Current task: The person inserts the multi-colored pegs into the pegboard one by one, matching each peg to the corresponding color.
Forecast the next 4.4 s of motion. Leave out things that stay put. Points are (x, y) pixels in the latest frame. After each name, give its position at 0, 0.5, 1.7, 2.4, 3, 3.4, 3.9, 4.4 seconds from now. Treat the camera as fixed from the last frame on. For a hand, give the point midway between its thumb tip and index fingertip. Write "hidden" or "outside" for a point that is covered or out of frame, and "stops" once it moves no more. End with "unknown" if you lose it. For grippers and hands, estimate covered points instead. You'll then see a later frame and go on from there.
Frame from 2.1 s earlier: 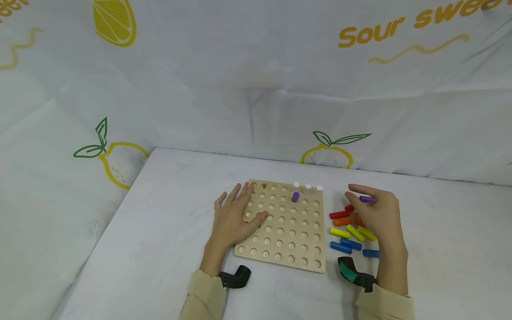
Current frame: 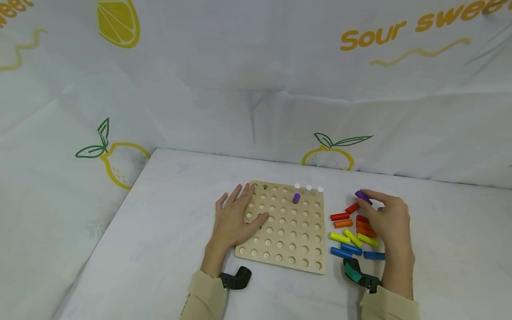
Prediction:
purple peg: (363, 197) (349, 193) (307, 196) stops
right hand: (368, 196) (352, 193) (312, 200) (312, 201) (312, 202) (316, 200) (330, 201) (371, 205)

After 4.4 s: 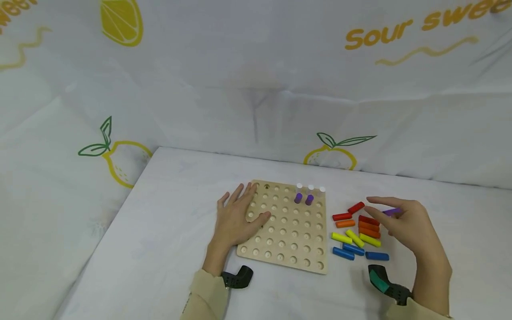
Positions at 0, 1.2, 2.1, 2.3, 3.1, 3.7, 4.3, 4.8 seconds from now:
purple peg: (392, 212) (392, 215) (381, 207) (376, 202) (331, 195) (322, 201) stops
right hand: (374, 205) (398, 217) (385, 211) (380, 207) (336, 200) (328, 203) (327, 204) (337, 209)

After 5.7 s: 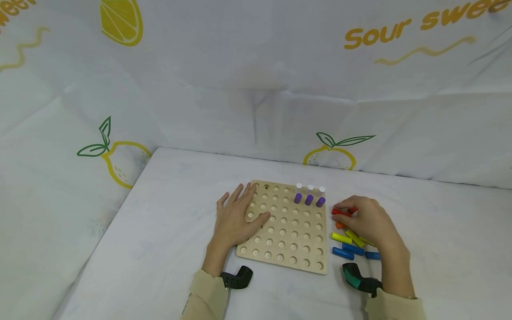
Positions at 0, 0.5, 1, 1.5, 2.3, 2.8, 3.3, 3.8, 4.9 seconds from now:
red peg: (341, 212) (341, 213) (338, 208) (335, 205) (317, 201) (299, 208) stops
right hand: (340, 216) (340, 217) (339, 211) (339, 210) (321, 205) (305, 212) (302, 214) (301, 213) (339, 204)

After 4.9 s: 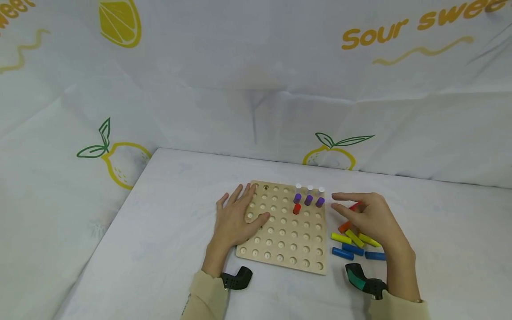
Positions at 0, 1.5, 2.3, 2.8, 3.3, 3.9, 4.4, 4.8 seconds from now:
red peg: (354, 207) (347, 207) (346, 206) (345, 204) (336, 202) (323, 206) (309, 210) (308, 210)
right hand: (339, 204) (348, 210) (347, 208) (345, 205) (340, 206) (328, 209) (314, 213) (312, 216)

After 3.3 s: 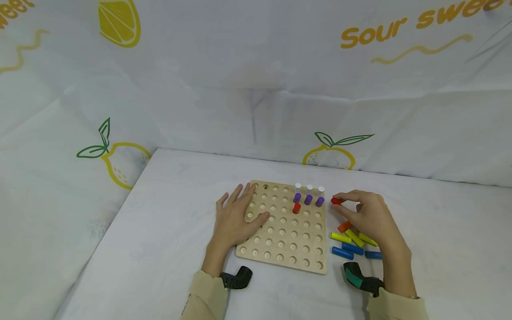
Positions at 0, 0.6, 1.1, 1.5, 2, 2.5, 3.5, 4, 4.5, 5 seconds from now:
red peg: (336, 202) (323, 205) (309, 209) stops
red peg: hidden hidden (371, 219) (371, 219) (371, 219) (371, 219) (371, 219) (366, 216) (360, 212) (361, 210)
right hand: (340, 205) (327, 208) (314, 213) (312, 216) (312, 215) (321, 211) (366, 213) (373, 217) (363, 214) (361, 213)

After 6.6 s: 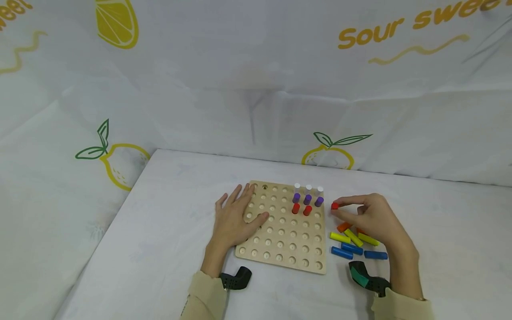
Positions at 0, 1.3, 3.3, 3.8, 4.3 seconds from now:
red peg: (334, 206) (319, 212) stops
right hand: (340, 211) (323, 215) (341, 225) stops

